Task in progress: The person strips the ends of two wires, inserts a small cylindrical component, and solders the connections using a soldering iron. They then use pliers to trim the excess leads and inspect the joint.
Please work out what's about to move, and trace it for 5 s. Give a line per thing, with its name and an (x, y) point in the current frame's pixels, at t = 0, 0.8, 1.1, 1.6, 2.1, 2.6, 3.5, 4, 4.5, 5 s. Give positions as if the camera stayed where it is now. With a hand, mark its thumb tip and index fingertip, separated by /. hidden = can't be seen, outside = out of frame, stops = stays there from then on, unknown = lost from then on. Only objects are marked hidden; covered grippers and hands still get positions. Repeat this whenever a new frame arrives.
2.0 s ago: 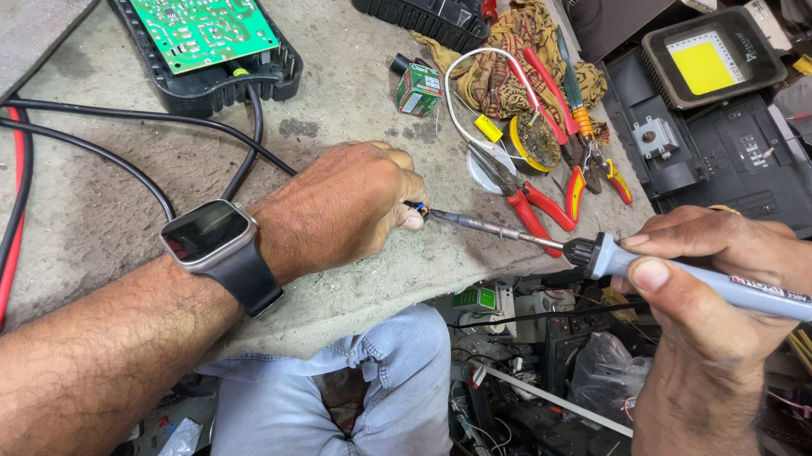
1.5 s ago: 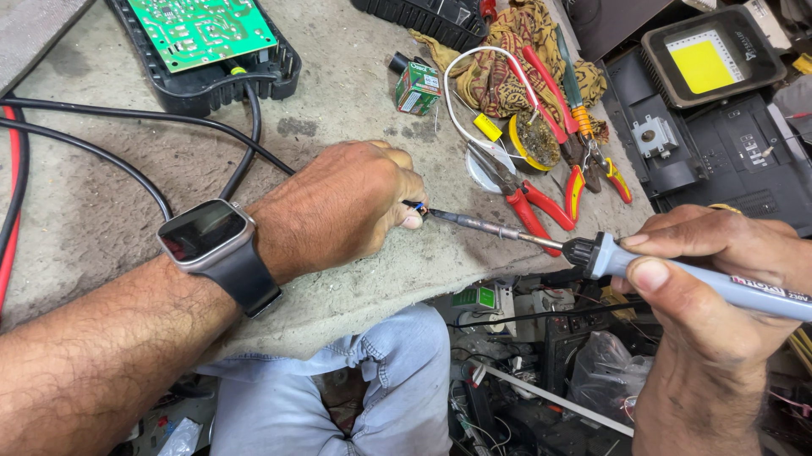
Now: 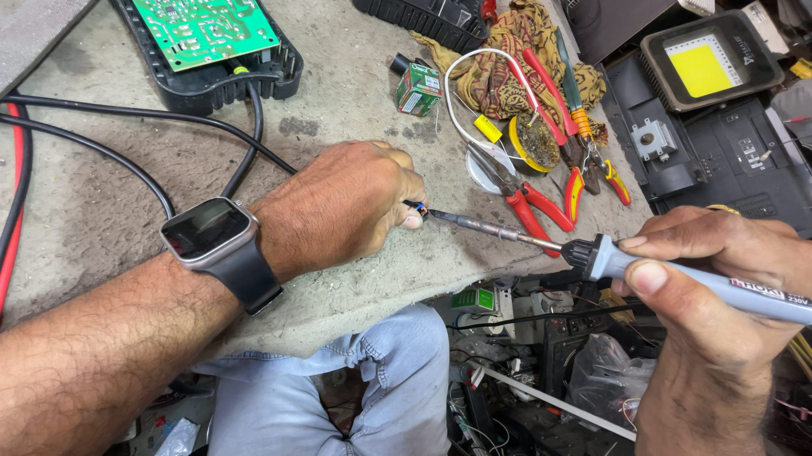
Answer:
right hand: (646, 271)/(645, 254) (646, 272)/(645, 249) (647, 272)/(646, 245) (647, 275)/(644, 246) (646, 274)/(646, 244) (648, 279)/(646, 254) (646, 283)/(645, 260) (642, 292)/(639, 264) stops

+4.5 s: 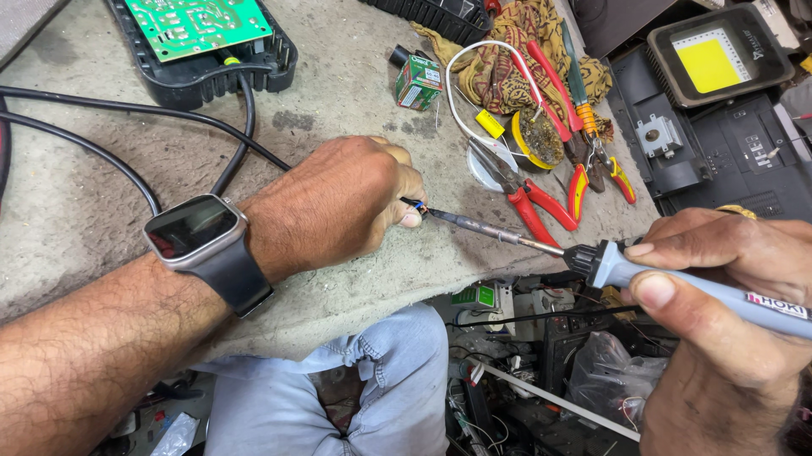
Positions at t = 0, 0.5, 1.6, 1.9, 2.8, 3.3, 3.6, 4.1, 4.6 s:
grey-blue soldering iron: (609, 265) (610, 266) (607, 264) (607, 264) (607, 267) (608, 266) (730, 288) (585, 309) (589, 301)
right hand: (649, 297)/(648, 267) (649, 296)/(650, 267) (647, 299)/(646, 268) (643, 301)/(646, 269) (647, 303)/(646, 267) (662, 313)/(661, 287) (732, 314)/(748, 299) (593, 326)/(625, 308) (607, 318)/(631, 297)

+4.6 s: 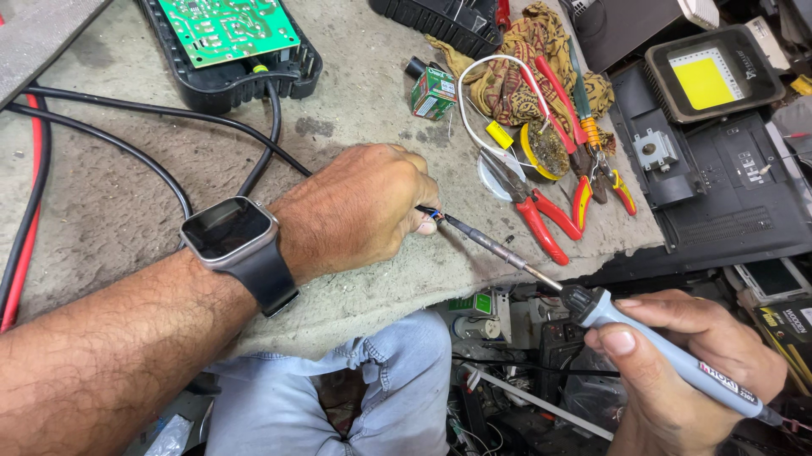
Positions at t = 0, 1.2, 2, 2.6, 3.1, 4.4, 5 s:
right hand: (613, 326)/(637, 307) (624, 311)/(633, 297) stops

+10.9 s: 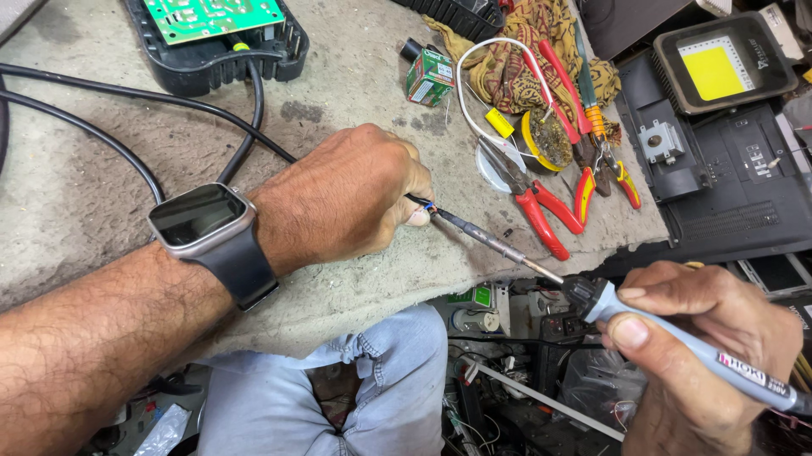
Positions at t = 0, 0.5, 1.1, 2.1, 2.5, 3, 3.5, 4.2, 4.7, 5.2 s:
grey-blue soldering iron: (601, 301) (602, 296) (627, 317) (559, 291) (558, 286) (556, 258) (597, 284) (567, 343) (556, 336) (537, 334)
right hand: (629, 320)/(643, 312) (630, 314)/(639, 305) (667, 346)/(673, 315) (609, 306)/(583, 292) (608, 301)/(582, 291) (611, 262)/(595, 261) (622, 306)/(629, 286) (567, 368)/(609, 347) (552, 357)/(588, 333) (527, 358)/(566, 341)

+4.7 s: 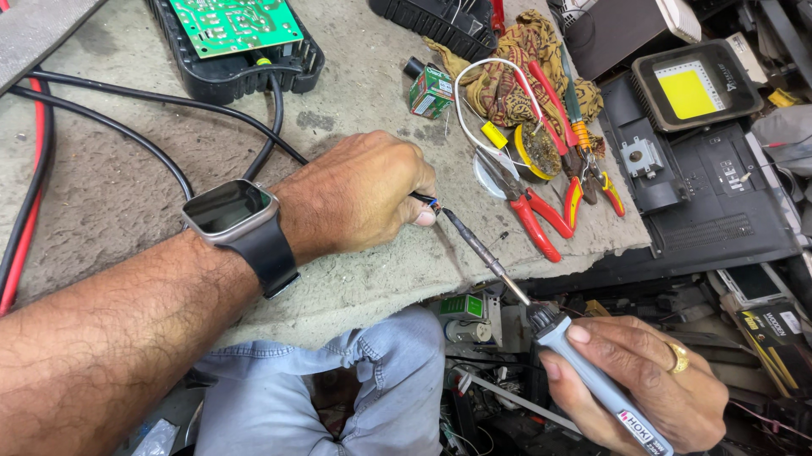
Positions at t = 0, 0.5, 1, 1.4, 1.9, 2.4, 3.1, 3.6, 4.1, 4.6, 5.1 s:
grey-blue soldering iron: (552, 329) (534, 328) (533, 329) (534, 329) (549, 317) (582, 290) (606, 239) (609, 243) (755, 350) (623, 329) hidden
black cable end with stripped wires: (425, 199) (422, 199) (422, 200) (421, 200) (421, 201) (422, 201) (421, 202) (421, 202) (408, 210) (382, 210) (416, 205)
left hand: (427, 220)/(415, 201) (426, 222)/(417, 202) (427, 224)/(418, 202) (425, 225)/(419, 202) (426, 227)/(420, 203) (425, 227)/(418, 202) (425, 227)/(421, 202) (424, 225)/(424, 203) (408, 228)/(406, 211) (383, 234)/(392, 214) (421, 227)/(427, 205)
right hand: (548, 349)/(581, 324) (525, 353)/(562, 333) (524, 351)/(562, 332) (524, 350)/(560, 329) (555, 340)/(582, 317) (605, 306)/(610, 288) (646, 239)/(637, 233) (640, 253)/(644, 235) (809, 378)/(790, 381) (649, 337)/(643, 343) (564, 289)/(580, 281)

